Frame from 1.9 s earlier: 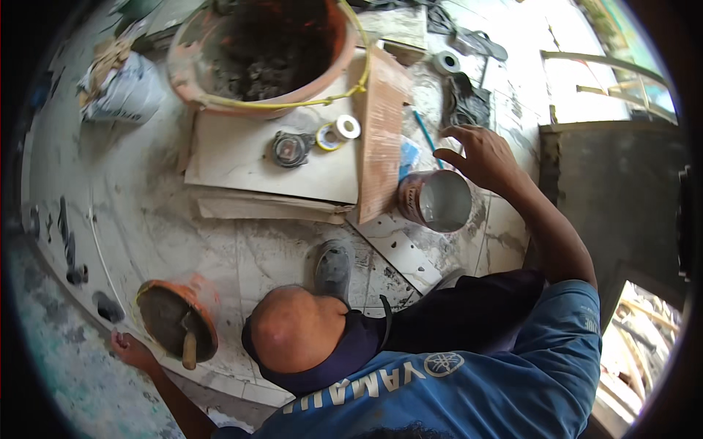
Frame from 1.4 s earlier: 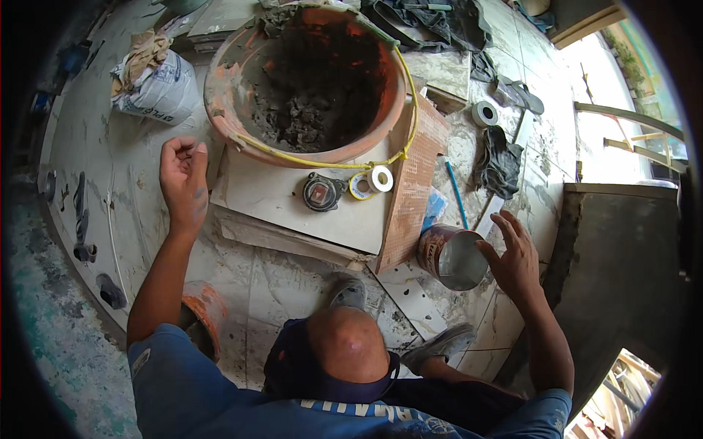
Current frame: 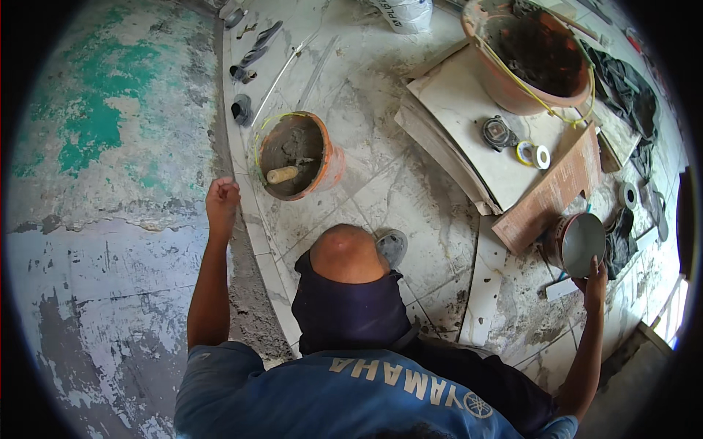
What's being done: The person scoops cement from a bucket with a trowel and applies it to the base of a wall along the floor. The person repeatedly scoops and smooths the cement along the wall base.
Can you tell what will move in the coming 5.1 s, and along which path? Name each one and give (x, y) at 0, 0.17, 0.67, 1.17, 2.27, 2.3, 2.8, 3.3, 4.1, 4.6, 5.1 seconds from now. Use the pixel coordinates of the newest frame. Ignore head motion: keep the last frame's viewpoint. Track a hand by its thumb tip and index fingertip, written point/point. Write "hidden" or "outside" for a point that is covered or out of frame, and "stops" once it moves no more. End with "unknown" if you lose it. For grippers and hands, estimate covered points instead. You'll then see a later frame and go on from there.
small orange cement bucket with yellow handle and green grip: (298, 156) (298, 156) (291, 159) (342, 165) (538, 351) (538, 349) (533, 349) (532, 355) (532, 350) (529, 335) (527, 344)
trowel with wooden handle: (291, 170) (291, 170) (291, 170) (291, 170) (291, 170) (291, 170) (531, 377) (513, 396) (533, 406) (518, 371) (510, 370)
left hand: (235, 185)/(233, 180) (244, 158)/(237, 157) (260, 147)/(273, 147) (276, 135)/(296, 135) (537, 322)/(534, 315) (537, 321)/(534, 313) (521, 322)/(518, 316) (483, 290)/(484, 289) (555, 309)/(549, 304) (551, 288)/(544, 285) (541, 304)/(536, 298)
right hand: (596, 257)/(590, 252) (598, 266)/(605, 266) (328, 151)/(340, 162) (384, 148)/(387, 173) (551, 402)/(545, 386) (550, 401)/(545, 385) (514, 391)/(520, 400) (482, 413)/(485, 415) (519, 417)/(513, 424) (503, 396)/(503, 401) (497, 395)/(499, 393)

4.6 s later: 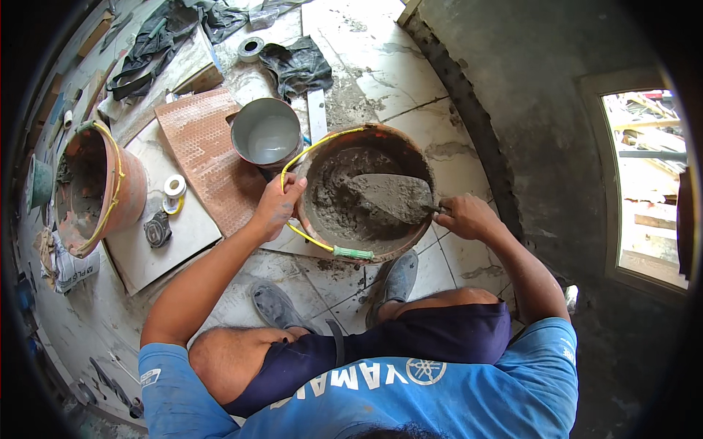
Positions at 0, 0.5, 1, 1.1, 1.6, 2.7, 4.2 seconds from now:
trowel with wooden handle: (409, 201) (408, 210) (412, 202) (411, 203) (412, 200) (479, 172) (489, 159)
left hand: (305, 176)/(305, 181) (320, 190)/(317, 192) (308, 185)/(306, 187) (310, 185)/(308, 186) (299, 183)/(299, 183) (296, 325)/(270, 278) (297, 327)/(268, 276)
right hand: (438, 219)/(447, 213) (437, 225)/(438, 217) (440, 223)/(442, 216) (437, 223)/(440, 214) (443, 225)/(449, 223) (503, 190)/(511, 197) (479, 142)/(481, 156)

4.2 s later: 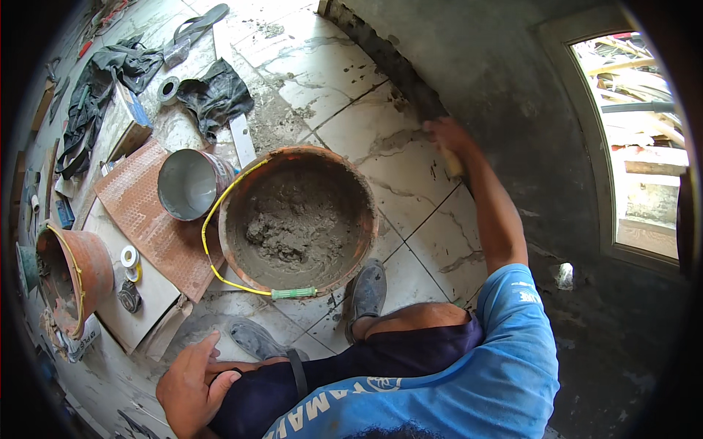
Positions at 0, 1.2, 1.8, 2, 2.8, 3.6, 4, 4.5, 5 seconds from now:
trowel with wooden handle: (442, 145) (340, 231) (332, 242) (388, 158) (319, 221) (347, 238) (460, 146) (408, 134) (430, 130)
left hand: (245, 382)/(212, 338) (247, 406)/(219, 362) (239, 390)/(206, 347) (241, 381)/(210, 339) (249, 409)/(219, 363) (244, 385)/(217, 343) (250, 374)/(220, 333) (244, 374)/(214, 333) (224, 368)/(212, 333)
right hand: (426, 129)/(432, 143) (372, 238)/(379, 225) (372, 255)/(375, 247) (404, 170)/(411, 183) (347, 229)/(353, 224) (385, 256)/(394, 246) (448, 135)/(454, 148) (415, 149)/(425, 148) (433, 145)/(443, 141)

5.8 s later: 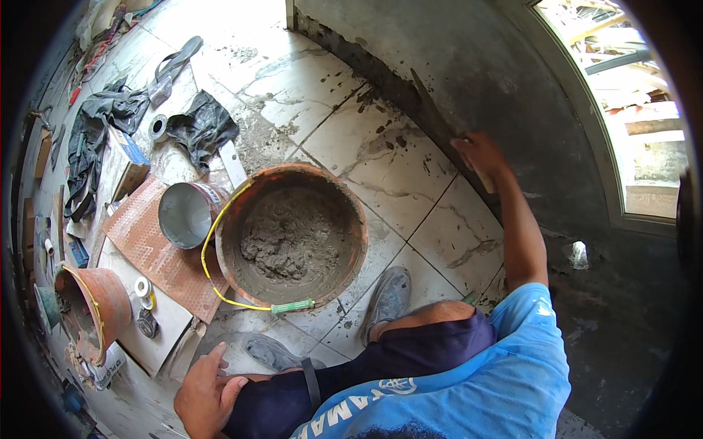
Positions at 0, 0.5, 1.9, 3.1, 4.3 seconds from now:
trowel with wooden handle: (444, 126) (332, 197) (319, 239) (453, 175) (330, 242)
left hand: (235, 379)/(222, 346) (260, 406)/(232, 368) (250, 396)/(224, 359) (251, 372)/(221, 339) (254, 409)/(227, 369)
right hand: (453, 145)/(462, 156) (363, 208)/(372, 206) (364, 246)/(372, 234) (483, 194)/(497, 196) (369, 255)/(380, 243)

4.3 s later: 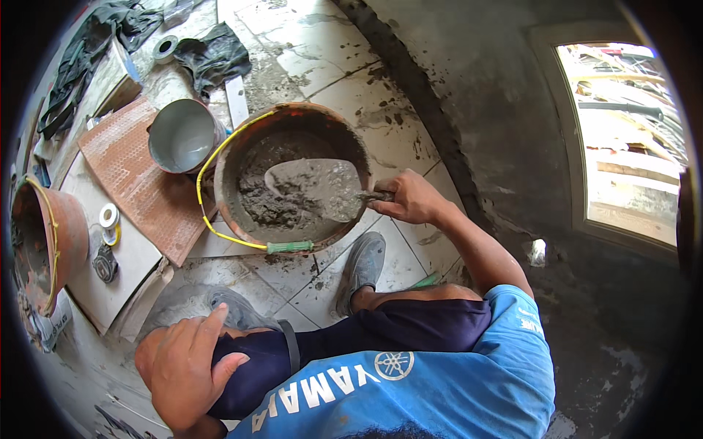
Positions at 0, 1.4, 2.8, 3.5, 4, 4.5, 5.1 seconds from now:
trowel with wooden handle: (336, 190) (408, 155) (368, 157) (344, 156) (347, 136) (335, 187) (377, 178)
left hand: (249, 364)/(221, 310) (248, 335)/(216, 289) (260, 348)/(232, 297) (263, 373)/(227, 324) (264, 372)/(229, 322) (262, 371)/(229, 322) (254, 362)/(218, 313)
right hand: (374, 208)/(384, 199) (418, 179)/(426, 180) (414, 166)/(422, 164) (376, 168)/(390, 163) (382, 147)/(393, 147) (376, 187)/(382, 178) (411, 202)/(418, 198)

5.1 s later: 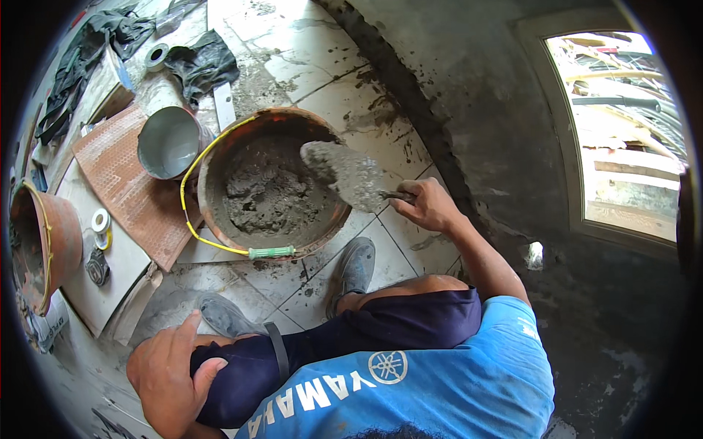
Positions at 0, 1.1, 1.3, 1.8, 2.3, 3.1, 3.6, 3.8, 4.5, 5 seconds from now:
trowel with wooden handle: (358, 182) (430, 180) (347, 164) (318, 196) (408, 168) (465, 179) (433, 138) (438, 143) (326, 166) (319, 190)
left hand: (229, 367)/(194, 318) (244, 334)/(215, 284) (244, 353)/(214, 300) (234, 376)/(198, 327) (231, 361)/(191, 309) (235, 330)/(196, 285) (226, 332)/(188, 290) (225, 331)/(188, 288) (236, 352)/(203, 300) (225, 373)/(191, 321)
right hand: (393, 205)/(401, 200) (457, 203)/(467, 198) (388, 178)/(398, 173) (354, 199)/(358, 186) (428, 195)/(438, 195) (474, 190)/(478, 199) (435, 153)/(444, 153) (441, 164)/(449, 167) (366, 169)/(375, 167) (351, 189)/(360, 179)

